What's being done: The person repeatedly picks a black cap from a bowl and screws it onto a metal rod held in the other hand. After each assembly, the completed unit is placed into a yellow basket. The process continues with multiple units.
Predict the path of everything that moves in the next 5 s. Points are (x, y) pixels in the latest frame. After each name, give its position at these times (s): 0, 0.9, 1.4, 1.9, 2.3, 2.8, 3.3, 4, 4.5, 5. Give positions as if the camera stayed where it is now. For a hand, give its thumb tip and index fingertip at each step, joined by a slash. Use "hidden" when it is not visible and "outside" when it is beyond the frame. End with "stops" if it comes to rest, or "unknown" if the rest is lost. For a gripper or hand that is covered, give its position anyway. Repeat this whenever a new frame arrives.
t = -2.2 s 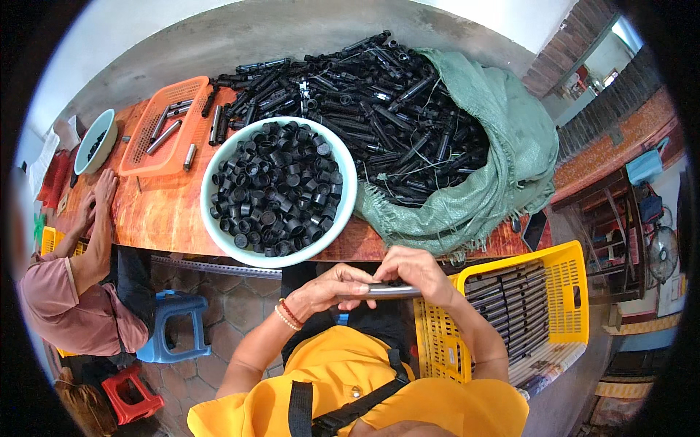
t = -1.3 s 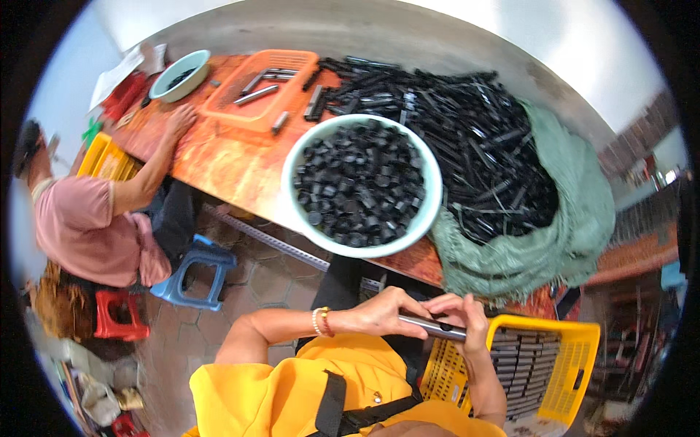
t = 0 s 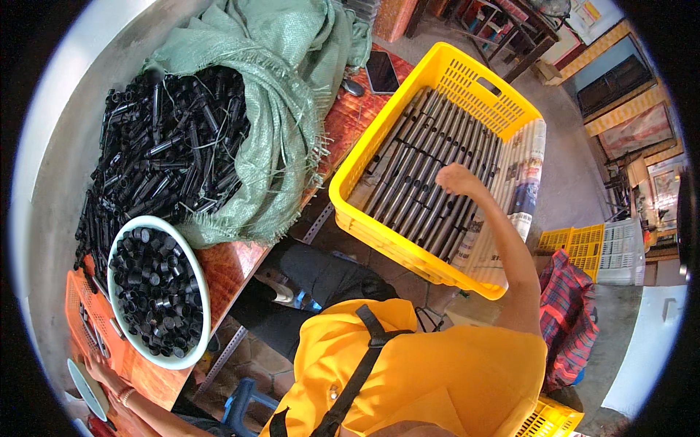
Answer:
slotted metal tube: hidden hidden hidden hidden (410, 126) (229, 312) (221, 333) (210, 316) (227, 314) (247, 305)
long black plastic insert: hidden hidden hidden hidden hidden hidden (152, 193) (196, 201) (219, 272) (226, 238)
left hand: (88, 352)/(86, 350) (218, 317)/(221, 310) (235, 305)/(239, 297) (248, 302)/(254, 295) (269, 287)/(276, 280) (222, 313)/(232, 294) (211, 333)/(223, 321) (201, 311)/(214, 302) (228, 305)/(234, 292) (238, 290)/(253, 271)
right hand: (438, 177)/(441, 185) (393, 158)/(385, 147) (397, 156)/(383, 143) (402, 161)/(392, 154) (403, 137)/(397, 108) (216, 275)/(217, 270) (166, 195)/(161, 182) (218, 185)/(205, 182) (234, 252)/(214, 243) (229, 218)/(216, 226)

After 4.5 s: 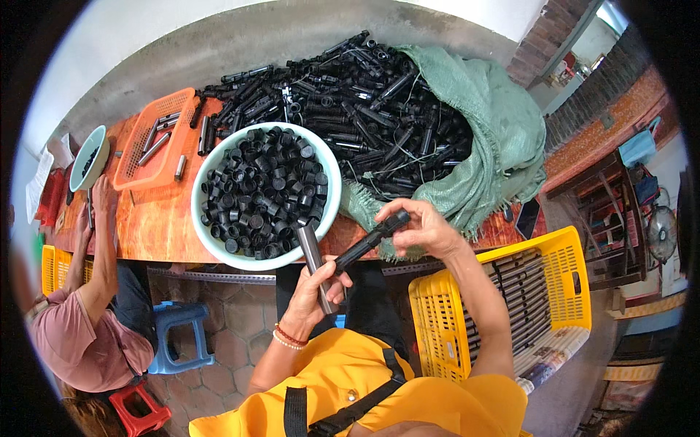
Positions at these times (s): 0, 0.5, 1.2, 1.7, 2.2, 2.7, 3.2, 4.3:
slotted metal tube: (316, 268) (339, 278) (339, 229) (337, 236) (343, 236) (347, 238) (355, 245) (343, 240)
long black plastic insert: (370, 241) (404, 229) (383, 294) (384, 294) (389, 300) (386, 300) (388, 303) (383, 296)
left hand: (328, 263)/(338, 260) (349, 263)/(368, 262) (316, 210)/(350, 219) (312, 218)/(347, 225) (315, 218)/(352, 225) (323, 219)/(354, 225) (332, 228)/(363, 237) (316, 219)/(348, 237)
right hand: (395, 242)/(381, 221) (420, 221)/(395, 214) (387, 286)/(371, 295) (387, 288)/(373, 296) (391, 294)/(378, 301) (386, 291)/(374, 301) (384, 291)/(373, 299) (376, 300)/(372, 282)

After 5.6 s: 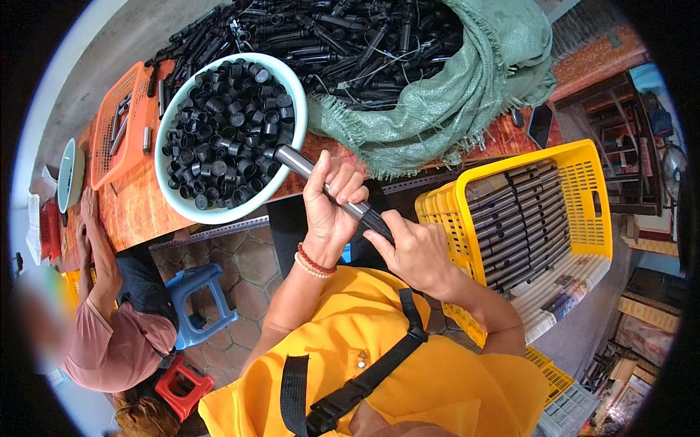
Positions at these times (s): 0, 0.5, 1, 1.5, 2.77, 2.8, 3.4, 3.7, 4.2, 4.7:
slotted metal tube: (320, 181) (270, 159) (327, 133) (323, 152) (350, 170) (349, 170) (348, 180) (350, 179) (326, 162) (336, 160)
long black plastic insert: (377, 224) (346, 171) hidden hidden (396, 204) (395, 204) (393, 213) (394, 213) hidden hidden
left hand: (320, 152)/(324, 182) (317, 129)/(302, 156) (362, 123)/(349, 141) (349, 140)/(342, 154) (353, 143)/(350, 171) (352, 144)/(350, 171) (356, 155)/(352, 182) (357, 157)/(354, 182) (351, 180)/(345, 163) (344, 167)/(335, 151)
right hand: (369, 236)/(390, 228) (386, 200)/(402, 156) (418, 181)/(419, 161) (417, 181)/(415, 167) (384, 216)/(403, 206) (384, 217)/(403, 207) (378, 223)/(399, 212) (379, 221)/(397, 207) (388, 193)/(395, 181) (274, 75)/(272, 64)

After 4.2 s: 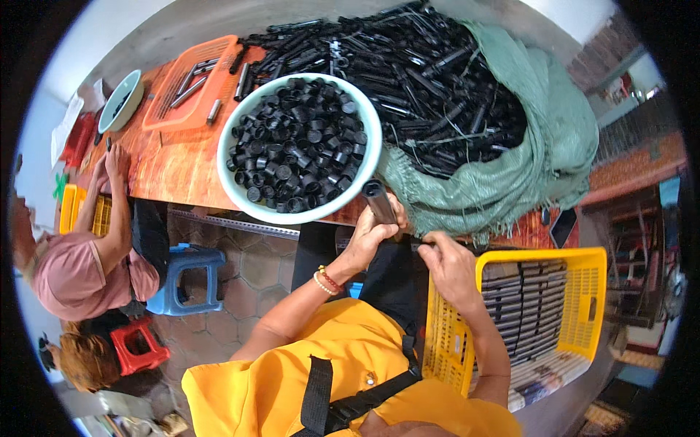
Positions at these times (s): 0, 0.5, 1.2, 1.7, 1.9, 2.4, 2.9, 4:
black plastic cap: hidden (354, 107) (386, 174) (382, 193) (384, 193) (385, 193) (385, 192) (380, 195)
left hand: (397, 228)/(396, 212) (389, 215)/(387, 198) (390, 212)/(388, 197) stops
right hand: (421, 249)/(430, 241) (358, 111)/(360, 100) (392, 182)/(384, 165) (389, 205)/(372, 184) (391, 206)/(377, 184) (385, 204)/(391, 184) (377, 200)/(398, 188) (389, 206)/(378, 185)

